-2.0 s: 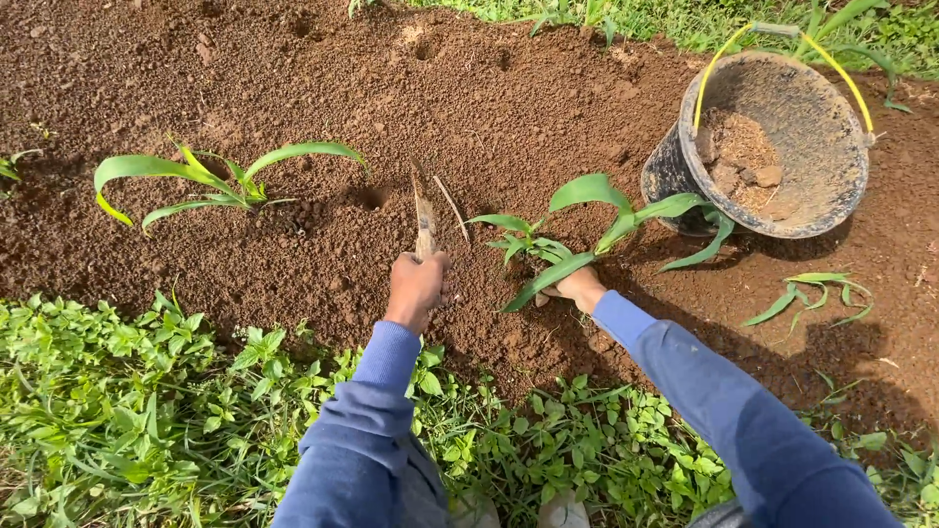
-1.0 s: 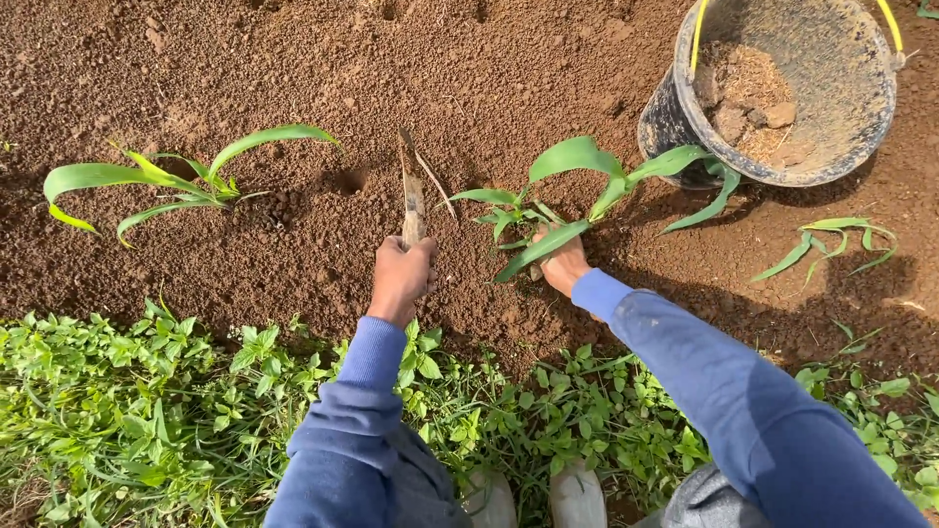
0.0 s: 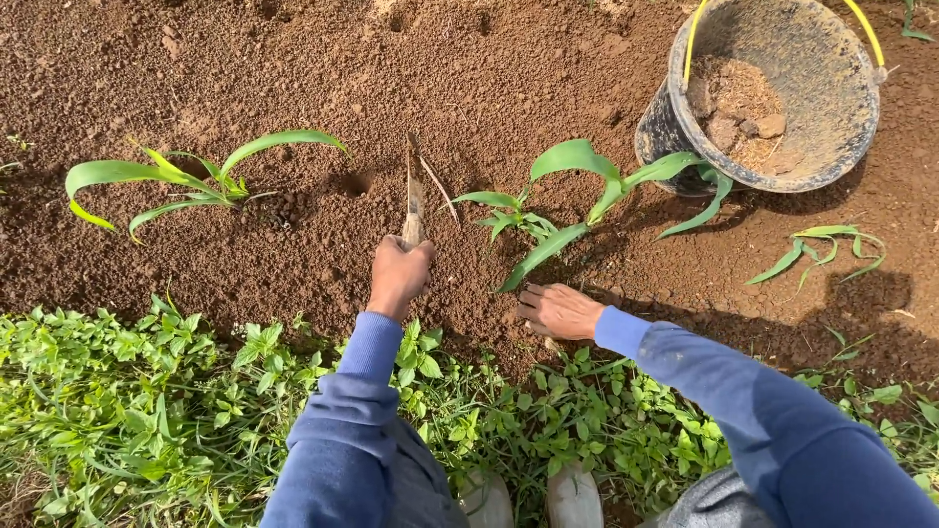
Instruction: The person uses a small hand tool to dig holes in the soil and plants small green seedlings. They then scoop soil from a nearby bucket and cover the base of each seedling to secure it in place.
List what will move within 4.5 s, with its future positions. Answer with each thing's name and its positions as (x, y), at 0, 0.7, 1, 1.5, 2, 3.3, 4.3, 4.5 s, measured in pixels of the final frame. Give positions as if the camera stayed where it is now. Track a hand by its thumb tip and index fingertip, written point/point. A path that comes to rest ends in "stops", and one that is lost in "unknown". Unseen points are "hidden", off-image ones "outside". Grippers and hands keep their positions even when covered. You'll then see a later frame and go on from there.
small knife-like digging tool: (414, 194) (408, 202) (393, 209) (381, 205) (402, 211) (412, 205) (407, 210) (404, 209)
left hand: (428, 253)/(420, 251) (416, 254)/(410, 256) (401, 262)/(395, 262) (399, 259)/(395, 262) (413, 266)/(407, 268) (418, 260)/(416, 266) (411, 264)/(407, 267) (409, 262)/(403, 264)
right hand: (530, 325)/(526, 314) (537, 334)/(517, 327) (530, 322)/(516, 316) (541, 334)/(521, 328) (539, 326)/(528, 321) (541, 262)/(552, 278) (538, 241)/(536, 241) (541, 230)/(539, 235)

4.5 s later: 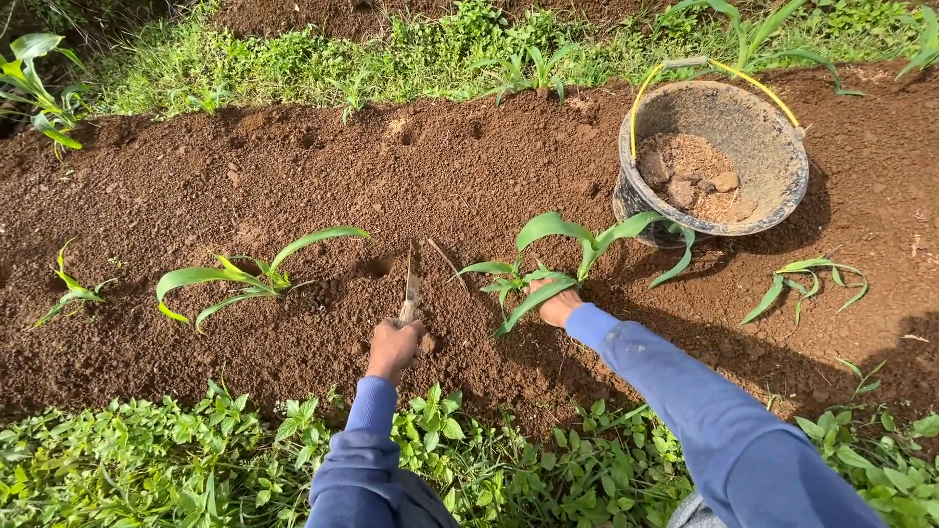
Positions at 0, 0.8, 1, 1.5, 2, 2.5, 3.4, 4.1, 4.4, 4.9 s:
right hand: (536, 293)/(536, 298) (536, 307)/(541, 309) (536, 302)/(536, 307) (538, 301)/(540, 308) (553, 289)/(547, 299) (552, 296)/(548, 302) (539, 295)/(544, 303) (518, 295)/(528, 294) (530, 370)/(523, 366) (546, 370)/(524, 368)

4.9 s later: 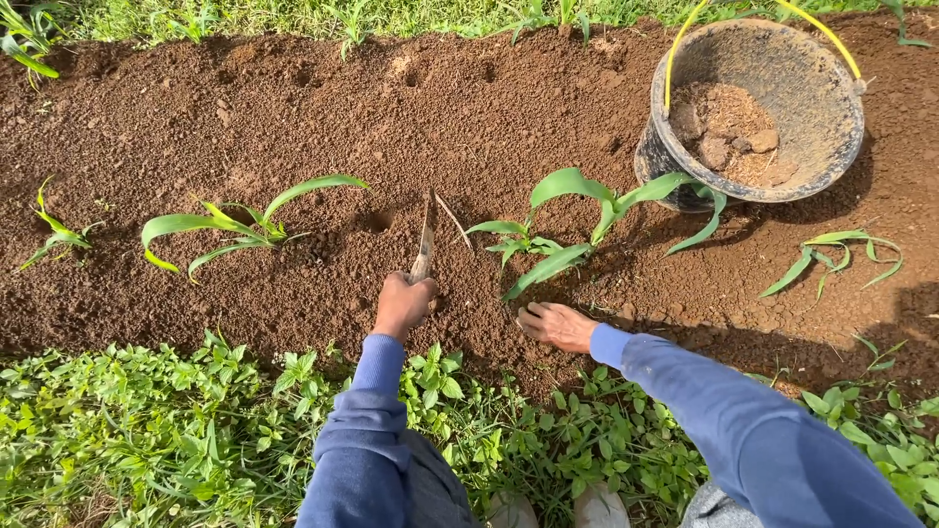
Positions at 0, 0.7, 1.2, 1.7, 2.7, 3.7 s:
small knife-like digging tool: (427, 238) (420, 233) (429, 224) (438, 202) (462, 248) (467, 246)
thin pale stick: (456, 221) (456, 221) (454, 221) (430, 246) stops
left hand: (432, 289)/(425, 290) (425, 283)/(420, 281) (432, 267)/(423, 260) (437, 249)/(425, 234) (440, 289)/(440, 278) (451, 287)/(448, 274)
right hand: (550, 330)/(527, 327) (551, 277)/(550, 281) (478, 262)/(473, 251) (451, 259)/(454, 261) (518, 227)/(508, 224) (520, 240)/(511, 234)

